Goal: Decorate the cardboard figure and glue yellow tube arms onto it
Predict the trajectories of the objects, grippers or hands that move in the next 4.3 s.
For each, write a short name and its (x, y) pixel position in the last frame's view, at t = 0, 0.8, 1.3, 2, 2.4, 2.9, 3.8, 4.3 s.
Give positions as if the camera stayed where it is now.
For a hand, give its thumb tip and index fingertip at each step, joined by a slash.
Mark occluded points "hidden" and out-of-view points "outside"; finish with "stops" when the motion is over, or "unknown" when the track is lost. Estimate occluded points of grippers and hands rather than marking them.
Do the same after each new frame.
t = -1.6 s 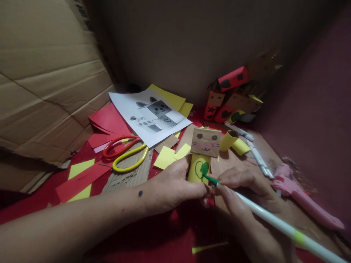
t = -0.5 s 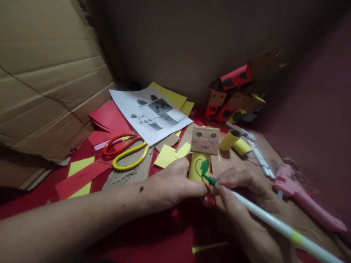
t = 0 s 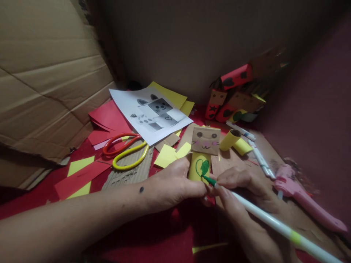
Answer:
left hand: (223, 200)/(227, 181) (224, 202)/(220, 185) (224, 200)/(220, 185) (223, 200)/(220, 181) (218, 200)/(218, 181) (217, 200)/(217, 179) (217, 200)/(217, 178) (219, 200)/(221, 178)

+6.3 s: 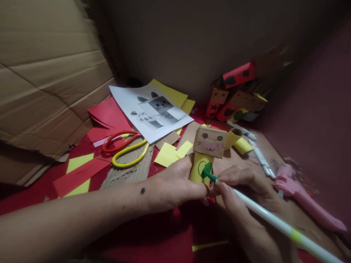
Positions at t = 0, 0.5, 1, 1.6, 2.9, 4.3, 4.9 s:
cardboard cat figure with yellow tube body: (206, 156) (206, 156) (206, 156) (206, 157) (208, 140) (205, 150) (205, 150)
white marker with green tip: (267, 215) (265, 217) (264, 215) (264, 215) (272, 179) (259, 192) (258, 192)
left hand: (220, 201)/(223, 167) (216, 198)/(218, 166) (214, 198)/(219, 166) (216, 199)/(217, 167) (227, 175)/(224, 166) (216, 184)/(213, 161) (216, 185)/(213, 164)
right hand: (220, 183)/(221, 190) (218, 185)/(220, 192) (217, 185)/(220, 192) (218, 184)/(220, 191) (231, 160)/(228, 165) (220, 170)/(223, 175) (220, 169)/(223, 173)

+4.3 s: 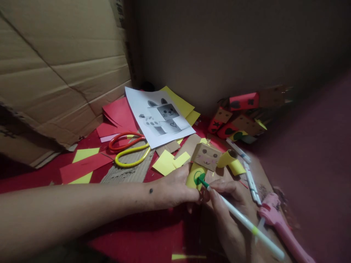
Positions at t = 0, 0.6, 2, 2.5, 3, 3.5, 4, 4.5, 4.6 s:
right hand: (210, 189)/(212, 194) (211, 188)/(212, 192) (207, 191)/(208, 197) (209, 190)/(211, 193) (207, 194)/(207, 198) (206, 193)/(206, 200) (209, 192)/(209, 196) (207, 193)/(207, 200) (207, 193)/(207, 200)

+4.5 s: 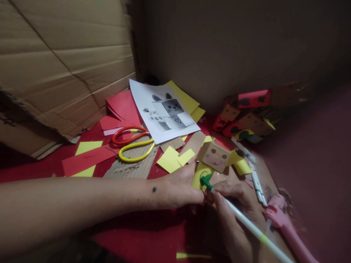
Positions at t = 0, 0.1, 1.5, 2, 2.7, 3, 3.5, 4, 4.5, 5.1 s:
left hand: (216, 205)/(218, 174) (215, 205)/(218, 175) (212, 207)/(217, 175) (207, 203)/(215, 179) (211, 206)/(213, 179) (214, 206)/(215, 178) stops
right hand: (215, 192)/(215, 199) (215, 192)/(215, 200) (215, 193)/(215, 196) (215, 192)/(215, 196) (219, 193)/(220, 194) (219, 193)/(219, 194) (217, 192)/(218, 194) (217, 192)/(217, 193) (218, 191)/(218, 193) (220, 193)/(220, 194)

